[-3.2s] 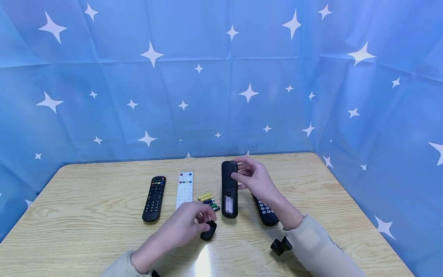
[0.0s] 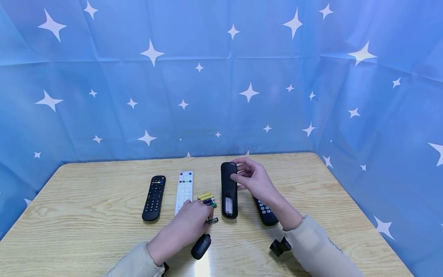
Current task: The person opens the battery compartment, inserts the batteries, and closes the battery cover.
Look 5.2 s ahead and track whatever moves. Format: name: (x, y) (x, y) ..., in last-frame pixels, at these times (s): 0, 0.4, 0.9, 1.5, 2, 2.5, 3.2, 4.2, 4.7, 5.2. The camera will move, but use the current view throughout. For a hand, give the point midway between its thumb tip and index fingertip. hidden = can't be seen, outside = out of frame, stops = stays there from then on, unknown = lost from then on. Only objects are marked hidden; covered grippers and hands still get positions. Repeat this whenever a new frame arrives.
green and black battery: (212, 221) (213, 217) (217, 212) (221, 209) (223, 205) (222, 204) (223, 207) stops
left hand: (213, 224) (214, 219) (220, 216) (223, 213) (226, 212) (226, 211) (227, 212) (227, 201) stops

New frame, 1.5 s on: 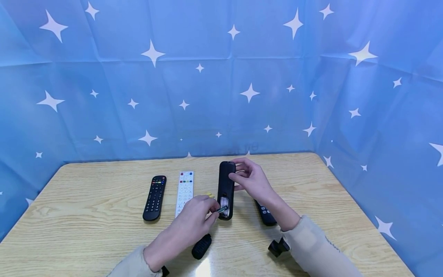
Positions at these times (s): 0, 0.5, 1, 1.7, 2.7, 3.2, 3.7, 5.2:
left hand: (224, 213) (227, 212) (226, 211) (227, 212) (227, 201) (228, 201) (228, 202) (218, 202)

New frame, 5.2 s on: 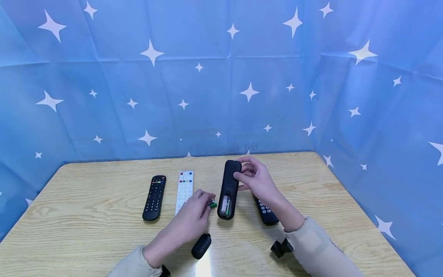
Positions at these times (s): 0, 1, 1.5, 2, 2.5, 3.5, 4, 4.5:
green battery: (213, 205) (213, 205) (213, 206) (213, 213) (213, 219) (210, 214) (211, 210) (215, 206)
left hand: (218, 202) (218, 212) (217, 217) (217, 221) (215, 222) (216, 217) (219, 212) (223, 208)

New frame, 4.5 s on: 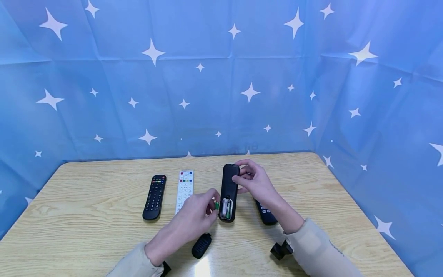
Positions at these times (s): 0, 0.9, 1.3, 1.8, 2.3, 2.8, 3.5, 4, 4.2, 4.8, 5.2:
black remote control: (229, 192) (226, 193) (225, 193) stops
green and black battery: (229, 210) (226, 211) (225, 211) stops
left hand: (223, 208) (228, 205) (226, 206) (226, 205) (224, 196) (225, 194) (226, 198) (225, 199) stops
right hand: (239, 172) (235, 172) (234, 171) stops

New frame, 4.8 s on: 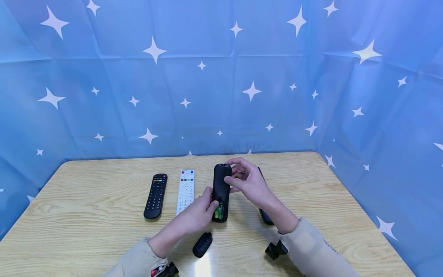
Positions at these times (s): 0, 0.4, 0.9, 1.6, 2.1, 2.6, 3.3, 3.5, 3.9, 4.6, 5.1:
black battery cover: (203, 245) (203, 245) (203, 245) (204, 246) (204, 245) (204, 244) (209, 237) (212, 233) (216, 220) (221, 210) (221, 210)
left hand: (223, 200) (223, 196) (220, 204) (215, 238) (213, 241) (215, 241) (220, 233) (223, 228) (227, 216) (226, 206) (228, 206)

